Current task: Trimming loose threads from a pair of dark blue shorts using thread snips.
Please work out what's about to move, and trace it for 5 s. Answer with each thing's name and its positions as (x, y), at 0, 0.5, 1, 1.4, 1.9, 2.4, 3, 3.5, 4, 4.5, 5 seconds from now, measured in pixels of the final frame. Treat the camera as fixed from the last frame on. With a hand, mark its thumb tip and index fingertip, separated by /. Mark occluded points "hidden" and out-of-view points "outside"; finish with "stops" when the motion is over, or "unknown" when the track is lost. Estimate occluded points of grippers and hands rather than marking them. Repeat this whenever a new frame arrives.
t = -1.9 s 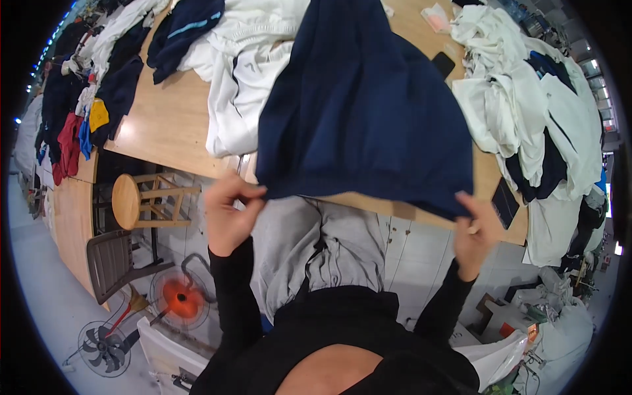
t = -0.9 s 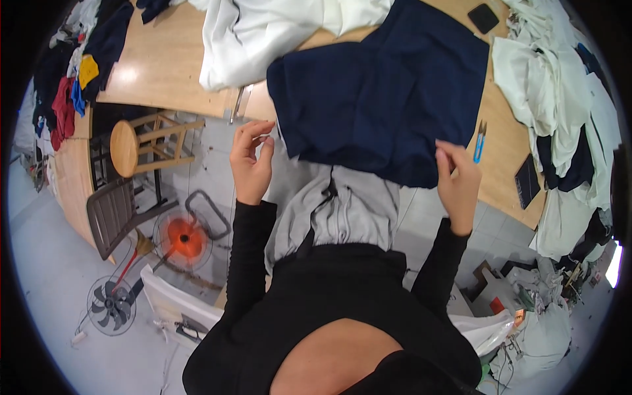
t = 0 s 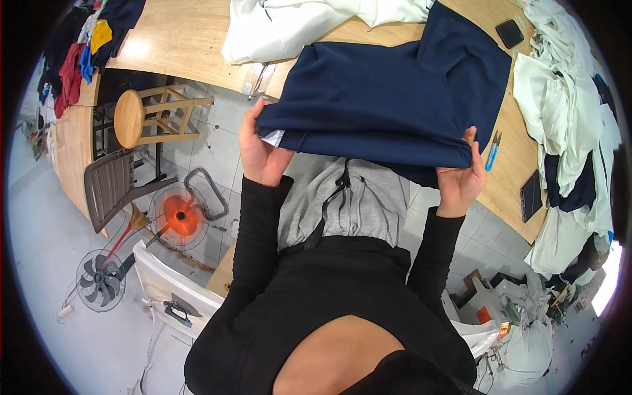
dark blue shorts with white side stripes: (390, 104) (408, 107) (420, 93) (423, 92) (410, 91) (396, 91) (374, 100) (372, 101) (382, 109) (383, 108) (383, 99)
left hand: (257, 102)/(273, 104) (241, 100)/(262, 97) (297, 102)/(335, 88) (317, 103)/(336, 79) (227, 92)/(230, 68) (290, 73)/(301, 65) (352, 134)/(354, 106) (356, 146)/(358, 127) (301, 106)/(323, 108) (296, 101)/(318, 94) (284, 106)/(298, 88)
right hand: (476, 147)/(472, 127) (471, 149)/(470, 130) (455, 136)/(450, 122) (455, 133)/(449, 120) (494, 105)/(498, 100) (466, 119)/(464, 113) (371, 169)/(386, 159) (371, 158)/(371, 161) (487, 153)/(482, 140) (496, 160)/(492, 144) (480, 153)/(479, 133)

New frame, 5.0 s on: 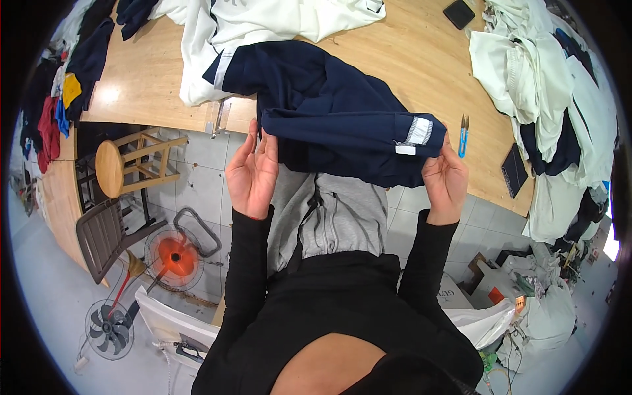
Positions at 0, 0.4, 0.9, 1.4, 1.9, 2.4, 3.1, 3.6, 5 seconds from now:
dark blue shorts with white side stripes: (331, 114) (333, 113) (320, 117) (337, 119) (376, 63) (372, 47) (354, 66) (354, 28) (349, 116)
left hand: (244, 138)/(255, 118) (249, 138)/(256, 117) (312, 163)/(310, 146) (255, 78)/(250, 59) unknown
right hand: (448, 142)/(444, 123) (441, 140)/(433, 122) (400, 156)/(405, 127) (455, 143)/(452, 128) unknown

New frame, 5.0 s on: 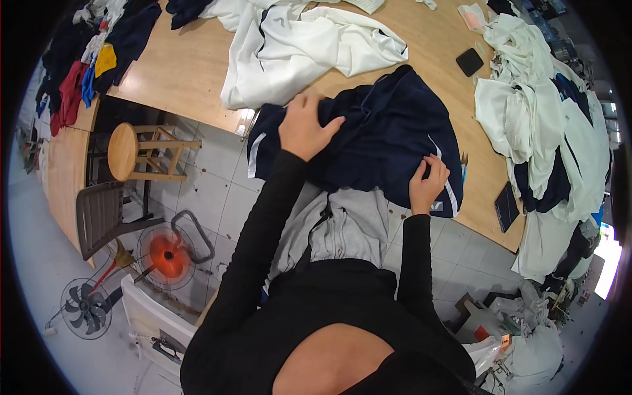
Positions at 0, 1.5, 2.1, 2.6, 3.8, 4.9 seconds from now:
dark blue shorts with white side stripes: (365, 143) (350, 153) (349, 151) (362, 151) (350, 160) (356, 161)
blue-handled thread snips: (464, 169) (464, 169) (464, 169) (464, 169) (459, 180) (404, 202)
left hand: (331, 115)/(320, 98) (313, 147)/(306, 106) (314, 149)/(305, 108) (324, 116)/(322, 101) (337, 192)/(323, 152) (351, 185)/(333, 155)
right hand: (425, 163)/(427, 159) (368, 164)/(369, 158) (364, 164)/(365, 151) (391, 152)/(391, 145) (460, 179)/(464, 173) (371, 186)/(378, 182)

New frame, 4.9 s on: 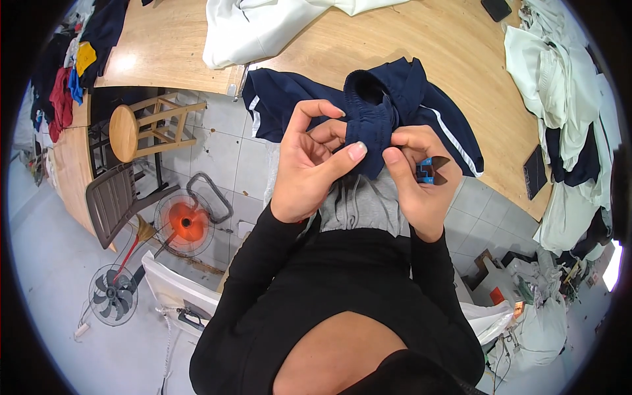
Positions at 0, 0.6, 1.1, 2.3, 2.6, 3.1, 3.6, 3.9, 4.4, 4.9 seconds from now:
blue-handled thread snips: (429, 171) (424, 181) (430, 167) (407, 164) (407, 164) (411, 165) (403, 165) (403, 163) stops
left hand: (361, 149)/(336, 110) (370, 156)/(346, 127) (377, 165)/(357, 124) (383, 149)/(339, 110) (384, 147)/(339, 120) (386, 145)/(341, 119) (384, 148)/(344, 124) (383, 149)/(341, 122) stops
right hand: (388, 149)/(396, 143) (383, 153)/(400, 144) (395, 145)/(398, 150) (383, 160)/(408, 159) (386, 157)/(408, 160) (392, 161)/(412, 160) (382, 160)/(406, 158) (383, 156)/(405, 157) (383, 156)/(405, 157) (385, 153)/(410, 154)

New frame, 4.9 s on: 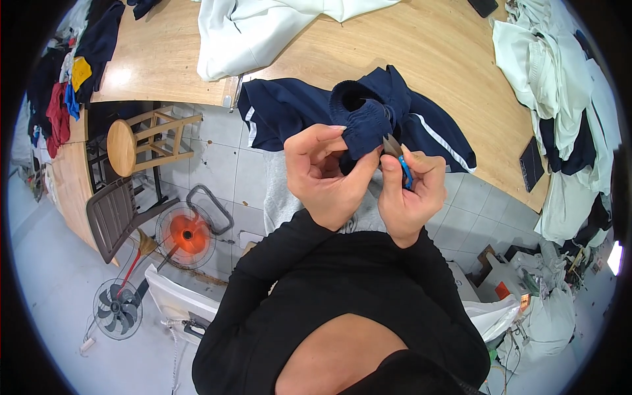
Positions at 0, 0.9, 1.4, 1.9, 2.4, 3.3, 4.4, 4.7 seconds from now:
blue-handled thread snips: (400, 161) (436, 160) (453, 174) (442, 180) (429, 171) (403, 165) (400, 158) (402, 158)
left hand: (374, 148)/(332, 126) (376, 147)/(330, 119) (381, 156)/(344, 117) (376, 152)/(351, 120) (363, 155)/(363, 125) (367, 150)/(324, 87) (365, 150)/(336, 94) (365, 151)/(348, 106)
right hand: (379, 156)/(403, 155) (402, 149)/(435, 136) (414, 143)/(422, 139) (419, 143)/(427, 141) (402, 141)/(412, 142) (378, 162)/(406, 147) (379, 151)/(401, 152) (380, 151)/(402, 153)

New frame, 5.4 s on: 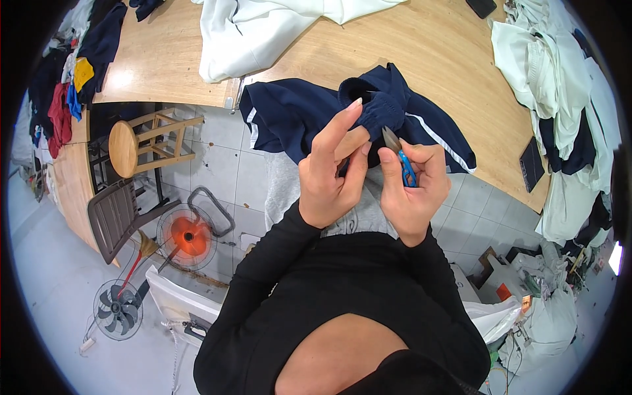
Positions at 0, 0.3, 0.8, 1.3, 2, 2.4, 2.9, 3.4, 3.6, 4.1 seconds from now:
blue-handled thread snips: (402, 157) (403, 156) (400, 161) (404, 161) (444, 170) (445, 165) (424, 160) (415, 164) (426, 161) (428, 162)
left hand: (364, 147)/(346, 104) (364, 147)/(349, 106) (361, 148)/(346, 108) (365, 150)/(349, 108) (361, 151)/(366, 118) (362, 148)/(345, 109) (368, 157)/(347, 126) (370, 156)/(349, 126) (368, 152)/(346, 121) (369, 153)/(349, 121)
right hand: (380, 151)/(400, 152) (381, 148)/(403, 151) (378, 155)/(401, 153) (379, 152)/(402, 151) (406, 144)/(417, 134) (416, 140)/(428, 136) (395, 142)/(406, 141) (391, 143)/(402, 141) (399, 141)/(413, 141) (399, 140)/(412, 139)

